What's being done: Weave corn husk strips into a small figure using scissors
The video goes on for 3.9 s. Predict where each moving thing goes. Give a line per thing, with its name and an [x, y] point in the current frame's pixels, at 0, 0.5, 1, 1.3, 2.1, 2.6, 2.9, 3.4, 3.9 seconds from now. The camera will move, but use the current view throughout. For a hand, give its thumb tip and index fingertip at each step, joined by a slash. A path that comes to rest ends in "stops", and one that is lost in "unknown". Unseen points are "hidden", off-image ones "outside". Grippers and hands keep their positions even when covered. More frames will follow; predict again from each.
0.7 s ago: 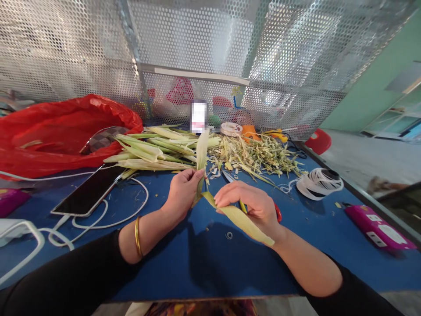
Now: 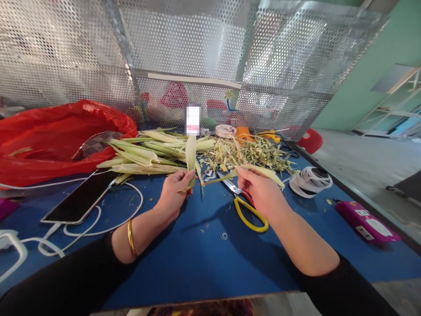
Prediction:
long pale green husk strip: [245, 171] [256, 180] stops
tapered green and white husk strip: [191, 162] [207, 168] [220, 218] [218, 233] [211, 241] [212, 244] [205, 239] [194, 226] [202, 206]
left hand: [196, 170]/[194, 181] [211, 180]/[208, 193] [224, 198]/[222, 202] [218, 187]/[214, 194] [215, 189]/[216, 196] [213, 190]/[214, 197] [211, 187]/[212, 194] [209, 183]/[210, 190] [204, 185]/[204, 191]
right hand: [239, 168]/[241, 174] [241, 163]/[237, 167] [228, 174]/[233, 177] [210, 194]/[219, 195] [213, 192]/[217, 193] [214, 192]/[218, 195] [215, 192]/[218, 194] [209, 197]/[212, 195] [224, 188]/[225, 189]

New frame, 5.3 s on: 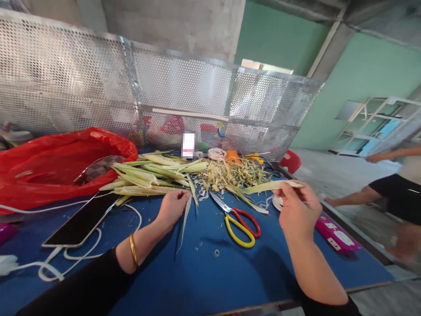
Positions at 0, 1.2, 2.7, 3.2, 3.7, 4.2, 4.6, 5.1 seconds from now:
tapered green and white husk strip: [270, 186] [246, 200] stops
broad pale corn husk: hidden hidden [185, 169] [177, 170] [198, 180] [198, 215] [195, 197] [190, 197]
left hand: [191, 193]/[192, 199] [165, 160]/[167, 158] [95, 158]/[92, 154] [96, 158]/[95, 154] [180, 189]/[182, 180] [186, 204]/[189, 207] [199, 205]/[197, 202] [198, 206]/[197, 210]
right hand: [283, 184]/[288, 184] [252, 195]/[252, 189] [178, 173]/[176, 174] [159, 175]/[155, 175] [215, 171]/[216, 176] [213, 206]/[210, 207] [204, 206]/[209, 213] [199, 212]/[202, 216]

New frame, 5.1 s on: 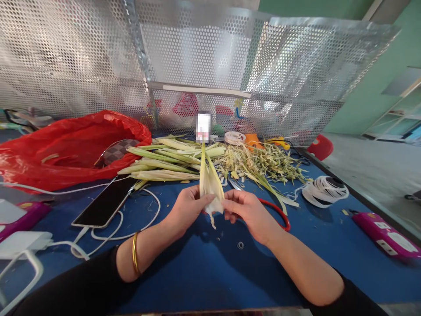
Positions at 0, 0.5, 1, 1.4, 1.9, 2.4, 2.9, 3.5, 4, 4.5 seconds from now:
broad pale corn husk: [210, 183] [212, 181] [212, 182] [210, 182] [209, 182] [214, 183] [212, 182] [210, 188] [208, 185] [207, 203]
narrow yellowish husk strip: hidden hidden hidden hidden hidden hidden [225, 194] [221, 206] [232, 196] [224, 203]
left hand: [219, 194]/[218, 198] [224, 201]/[222, 204] [223, 202]/[221, 204] [224, 204]/[223, 205] [225, 203]/[223, 204] [224, 202]/[223, 206] [222, 202]/[220, 206] [222, 199]/[218, 205] [218, 194]/[212, 202] [217, 193]/[217, 196]
right hand: [221, 201]/[224, 205] [221, 203]/[222, 205] [216, 205]/[222, 206] [218, 206]/[222, 205] [223, 202]/[225, 204] [222, 203]/[226, 209] [224, 202]/[230, 209] [214, 208]/[224, 217] [233, 199]/[241, 210] [222, 210]/[231, 220]

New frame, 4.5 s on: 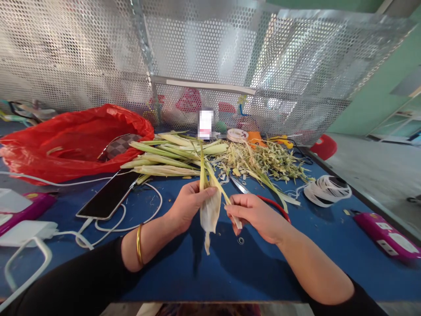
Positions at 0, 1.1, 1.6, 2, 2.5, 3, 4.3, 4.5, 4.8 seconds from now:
scissors with red and yellow handles: [257, 198] [257, 198] [257, 198] [257, 198] [257, 198] [257, 198] [271, 208] [270, 205] [270, 209]
broad pale corn husk: [209, 198] [196, 191] [179, 172] [154, 148] [154, 156] stops
narrow yellowish husk strip: [226, 198] [259, 216] [296, 246] [312, 253] [249, 201] [247, 184] [214, 166] [214, 167] [218, 174]
left hand: [219, 189]/[218, 192] [198, 184]/[201, 183] [178, 167]/[182, 162] [159, 140]/[155, 138] [248, 201]/[246, 210] [232, 189]/[228, 198] [209, 172]/[208, 179] [210, 173]/[208, 180] [214, 177]/[212, 184]
right hand: [224, 205]/[233, 216] [241, 201]/[254, 221] [277, 229]/[296, 256] [299, 235]/[307, 259] [257, 201]/[260, 211] [265, 177]/[267, 188] [264, 213]/[257, 192] [258, 212]/[254, 191] [254, 202]/[252, 190]

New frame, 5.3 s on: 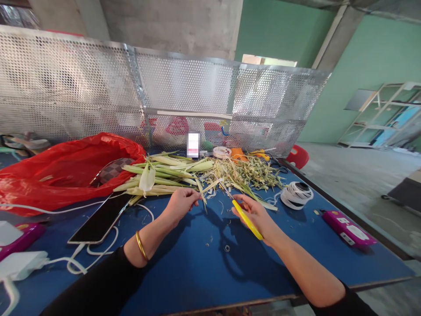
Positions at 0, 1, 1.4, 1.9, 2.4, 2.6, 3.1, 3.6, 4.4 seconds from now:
scissors with red and yellow handles: [242, 213] [226, 225] stops
tapered green and white husk strip: [251, 194] [251, 194] [251, 194] [251, 194] [266, 188] [239, 186] [203, 198] [206, 200] [206, 201]
narrow yellowish husk strip: [206, 190] [213, 202] [229, 184] [198, 197] [200, 199] [200, 199] [190, 193] [184, 195] [185, 196]
left hand: [203, 193]/[202, 200] [211, 201]/[208, 209] [187, 176]/[189, 182] [195, 189]/[197, 191] [209, 198]/[206, 203] [212, 197]/[213, 198] [201, 190]/[196, 200] [196, 184]/[195, 190] [193, 184]/[195, 188]
right hand: [230, 208]/[231, 201] [224, 197]/[221, 202] [234, 193]/[231, 202] [231, 209]/[233, 216] [267, 201]/[265, 205] [244, 199]/[246, 206] [220, 211]/[212, 210] [217, 209]/[213, 211] [217, 208]/[219, 222]

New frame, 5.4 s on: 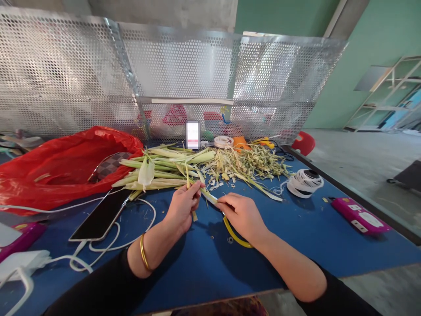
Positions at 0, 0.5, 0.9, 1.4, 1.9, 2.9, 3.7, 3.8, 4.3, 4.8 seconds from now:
long pale green husk strip: [259, 187] [259, 187] [259, 187] [259, 187] [259, 187] [256, 185] [212, 197] [211, 197] [201, 193] [204, 194]
tapered green and white husk strip: [209, 197] [205, 197] [204, 197] [201, 200] [199, 202] [201, 190] [203, 196] stops
narrow yellowish husk strip: [191, 190] [197, 191] [196, 192] [196, 193] [196, 199] [196, 192] [203, 198] [202, 198] [196, 195] [199, 196]
left hand: [204, 180]/[204, 186] [202, 182]/[203, 189] [201, 182]/[202, 187] [195, 177]/[197, 184] [187, 171]/[190, 176] [203, 185]/[204, 189] [212, 190]/[219, 191] [210, 190]/[216, 192] [201, 186]/[204, 188] [202, 187]/[207, 187]
right hand: [219, 203]/[218, 207] [211, 211]/[214, 216] [210, 206]/[214, 216] [209, 216]/[211, 229] [210, 220]/[213, 232] [267, 189]/[268, 193] [213, 197]/[218, 203] [211, 202]/[214, 204] [218, 207]/[215, 214] [214, 206]/[217, 209]

